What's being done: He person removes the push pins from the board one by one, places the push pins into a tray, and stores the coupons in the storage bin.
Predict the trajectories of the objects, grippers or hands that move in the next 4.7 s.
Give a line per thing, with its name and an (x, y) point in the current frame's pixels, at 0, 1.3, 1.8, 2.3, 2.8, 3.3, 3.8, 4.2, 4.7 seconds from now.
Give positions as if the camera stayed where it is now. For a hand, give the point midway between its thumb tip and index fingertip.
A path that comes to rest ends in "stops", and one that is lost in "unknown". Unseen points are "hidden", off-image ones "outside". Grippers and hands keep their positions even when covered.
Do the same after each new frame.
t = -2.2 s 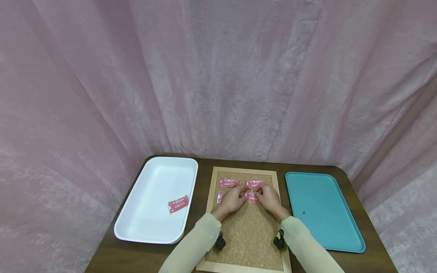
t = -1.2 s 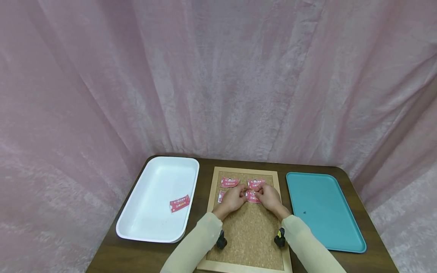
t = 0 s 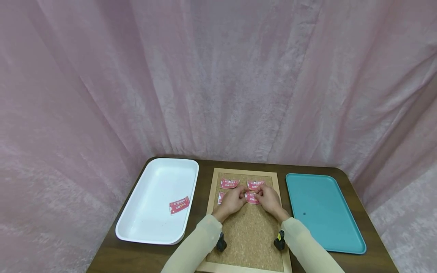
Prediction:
pink coupon: (253, 199) (254, 199) (254, 198) (252, 195) (249, 194) (247, 192) (245, 190) (243, 189) (241, 189)
left hand: (246, 194) (246, 194) (245, 192) (243, 190) (239, 189) (237, 187) (235, 186) (233, 186) (231, 186)
right hand: (253, 194) (255, 194) (256, 194) (257, 194) (261, 194) (265, 193) (270, 194) (274, 193) (278, 194)

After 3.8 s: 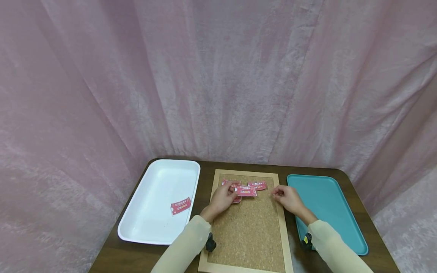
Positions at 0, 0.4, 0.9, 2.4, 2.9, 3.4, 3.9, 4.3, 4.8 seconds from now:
pink coupon: (246, 191) (244, 190) (242, 190) (234, 188) (230, 185) (225, 185) (221, 185) (217, 182) (207, 182)
left hand: (236, 187) (234, 187) (232, 187) (224, 185) (219, 183) (215, 183) (210, 183) (206, 181) (196, 181)
right hand: (271, 195) (275, 194) (279, 195) (290, 197) (292, 198) (293, 200) (295, 200) stops

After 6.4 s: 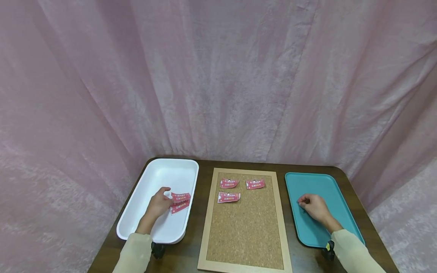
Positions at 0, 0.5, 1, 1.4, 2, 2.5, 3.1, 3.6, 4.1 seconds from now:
left hand: (170, 194) (170, 195) (172, 184) (181, 176) (195, 172) (210, 171) (220, 173) (230, 176) (231, 176)
right hand: (296, 203) (296, 203) (296, 197) (291, 193) (282, 189) (278, 187) (270, 186) (266, 185) (263, 183)

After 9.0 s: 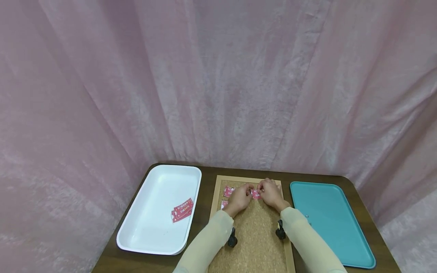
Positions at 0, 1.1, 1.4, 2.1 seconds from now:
left hand: (251, 190) (251, 190) (249, 189) (242, 186)

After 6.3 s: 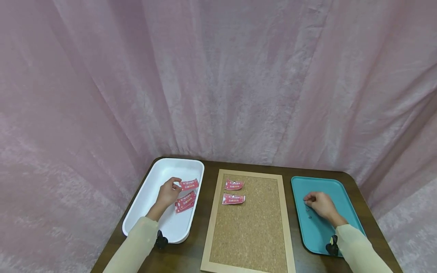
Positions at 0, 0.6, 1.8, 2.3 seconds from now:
pink coupon: (189, 184) (186, 198) hidden (183, 200)
left hand: (179, 184) (179, 192) (201, 179) (211, 178)
right hand: (302, 201) (301, 196) (272, 191) (262, 191)

